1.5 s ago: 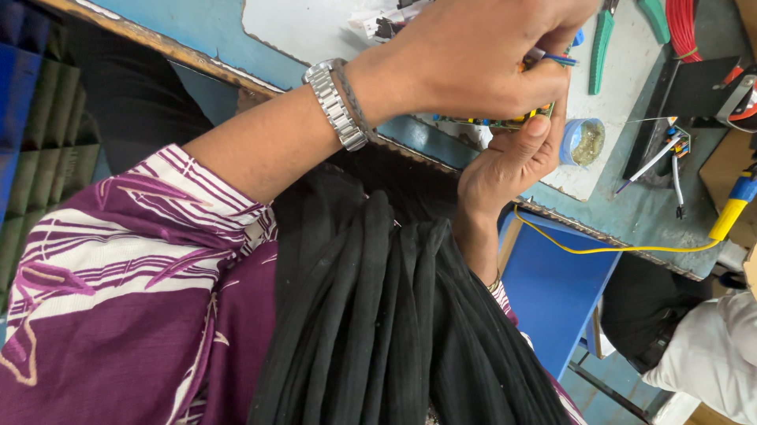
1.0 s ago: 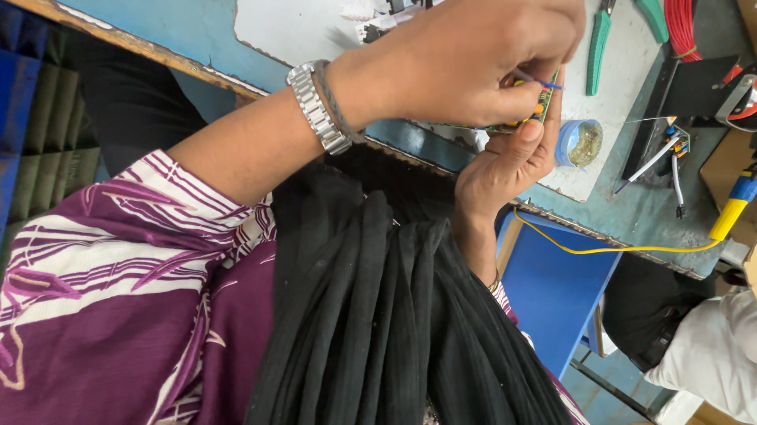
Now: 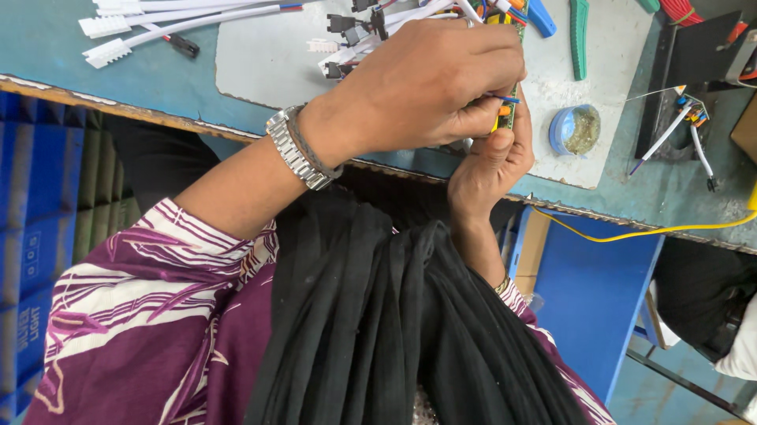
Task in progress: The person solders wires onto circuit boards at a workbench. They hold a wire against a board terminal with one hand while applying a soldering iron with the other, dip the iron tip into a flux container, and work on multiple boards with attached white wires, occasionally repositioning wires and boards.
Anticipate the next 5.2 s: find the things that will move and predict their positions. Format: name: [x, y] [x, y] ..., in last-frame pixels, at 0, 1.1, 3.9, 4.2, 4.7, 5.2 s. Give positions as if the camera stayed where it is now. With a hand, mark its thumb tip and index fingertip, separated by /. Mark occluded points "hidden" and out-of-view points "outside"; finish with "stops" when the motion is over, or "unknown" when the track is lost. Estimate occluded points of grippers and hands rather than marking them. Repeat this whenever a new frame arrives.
yellow and blue soldering iron: [753, 201] hidden [710, 248] [669, 264] [667, 238] [686, 226]
panel of circuit boards with white wires: [509, 59] [498, 90] hidden [447, 68] [454, 18] [465, 12]
white cable with blue lead: [487, 97] [481, 93] hidden [400, 94] [402, 90] [409, 92]
right hand: [507, 140]/[507, 79] [488, 139]/[504, 91] [745, 254]/[723, 232] [673, 273]/[643, 265] [655, 237]/[640, 235] [689, 231]/[670, 216]

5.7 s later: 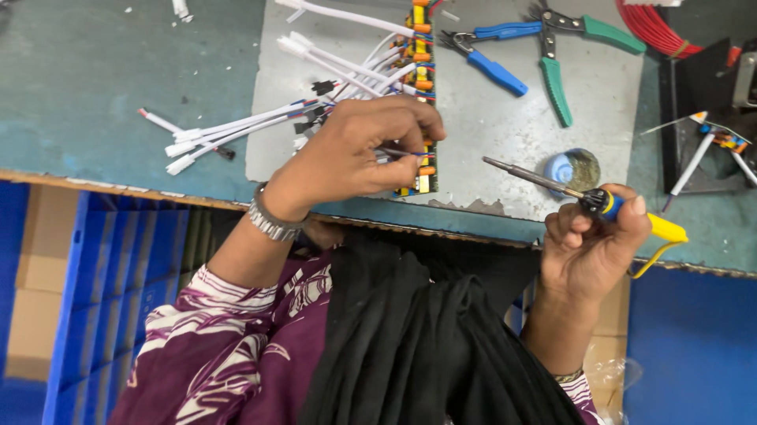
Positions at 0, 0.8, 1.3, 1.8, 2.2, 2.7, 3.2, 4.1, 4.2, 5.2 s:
yellow and blue soldering iron: [596, 203] [623, 187] [654, 181] [639, 180] [606, 188] [561, 200] [538, 200] [523, 198] stops
panel of circuit boards with white wires: [421, 89] [426, 84] [434, 82] [439, 78] [430, 91] [416, 108] [408, 108] [404, 102] stops
white cable with blue lead: [388, 151] [424, 145] [454, 136] [457, 133] [436, 144] [393, 155] [380, 157] [370, 157] stops
left hand: [413, 164]/[408, 153] [438, 158]/[421, 142] [462, 150]/[446, 131] [462, 145]/[446, 128] [443, 152]/[437, 134] [415, 167]/[402, 154] [401, 167]/[395, 157] [397, 169]/[389, 158] stops
right hand: [648, 210]/[608, 210] [667, 185]/[626, 187] [702, 182]/[649, 195] [679, 176]/[633, 187] [648, 184]/[609, 192] [597, 198]/[570, 199] [573, 199]/[552, 197] [556, 197]/[540, 193] stops

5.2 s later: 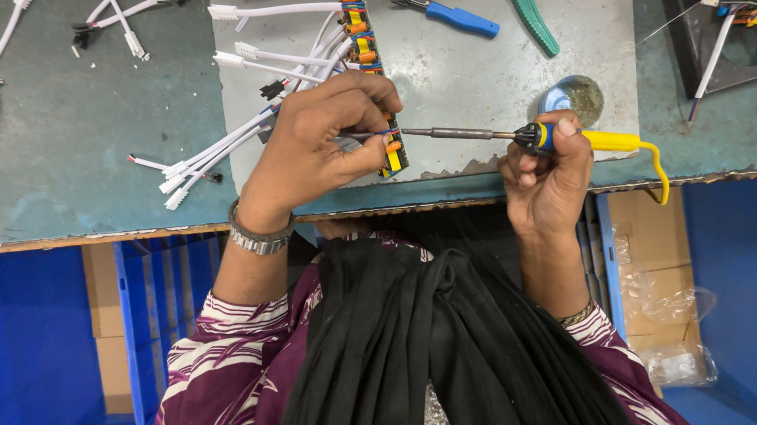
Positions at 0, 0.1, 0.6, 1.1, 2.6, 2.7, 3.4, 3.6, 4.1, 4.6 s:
yellow and blue soldering iron: [532, 136] [531, 136] [528, 137] [532, 135] [529, 137] [526, 137] [512, 144] stops
panel of circuit boards with white wires: [369, 67] [369, 67] [369, 62] [366, 53] [364, 51] [365, 51] [366, 56] stops
right hand: [568, 126]/[547, 129] [566, 126]/[546, 131] [563, 126]/[544, 132] [565, 124]/[546, 134] [562, 129]/[542, 137] [560, 128]/[539, 137] [545, 134]/[525, 140] stops

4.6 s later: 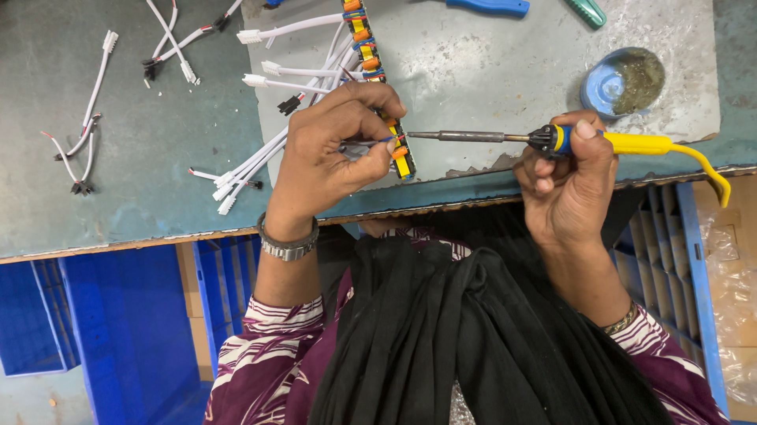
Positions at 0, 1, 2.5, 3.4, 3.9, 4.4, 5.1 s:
yellow and blue soldering iron: [546, 139] [546, 139] [559, 141] [571, 140] [549, 135] [551, 143] [553, 142]
right hand: [585, 127]/[564, 134] [583, 127]/[564, 135] [599, 129]/[580, 136] [613, 131]/[602, 131] [585, 120]/[567, 131] [588, 131]/[570, 140] [594, 130]/[573, 142]

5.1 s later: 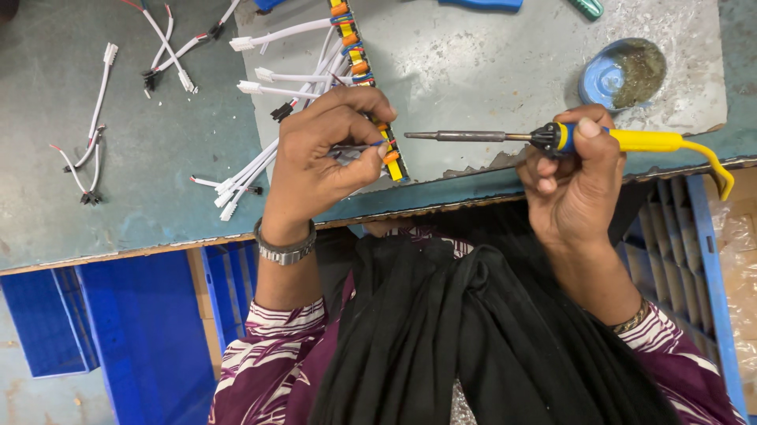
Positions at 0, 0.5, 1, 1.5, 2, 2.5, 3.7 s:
yellow and blue soldering iron: [550, 138] [635, 172] [626, 152] [563, 133] [568, 115] [579, 108] [566, 113]
panel of circuit boards with white wires: [361, 73] [383, 74] [382, 71] [367, 63] [381, 61] [396, 66] [415, 93]
white cable with blue lead: [347, 148] [378, 141] [402, 124] [406, 105] [401, 98] [406, 109] [407, 123]
left hand: [382, 152]/[373, 143] [403, 144]/[391, 137] [421, 124]/[414, 104] [412, 109]/[403, 108] [408, 98]/[406, 89] [409, 108]/[406, 106] [413, 115]/[400, 112]
right hand: [592, 125]/[571, 137] [676, 202]/[665, 158] [586, 191]/[643, 173] [467, 146]/[552, 146] [470, 137]/[557, 126] [477, 137]/[569, 126] [471, 138]/[570, 122]

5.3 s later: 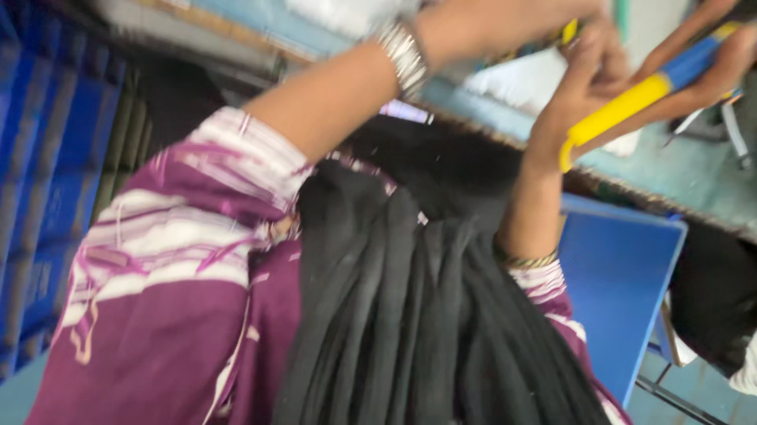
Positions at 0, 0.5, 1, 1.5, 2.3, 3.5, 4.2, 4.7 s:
yellow and blue soldering iron: [716, 42] [715, 44] [714, 50] [712, 52] [700, 56] [719, 54] [629, 142] [565, 97]
panel of circuit boards with white wires: [565, 28] outside outside outside outside outside outside outside
right hand: [605, 13]/[748, 35] [583, 42]/[713, 57] [583, 46]/[717, 64] [574, 50]/[711, 67] [567, 47]/[697, 67] [592, 57]/[722, 71] [670, 168]/[638, 140] [599, 105]/[573, 89]

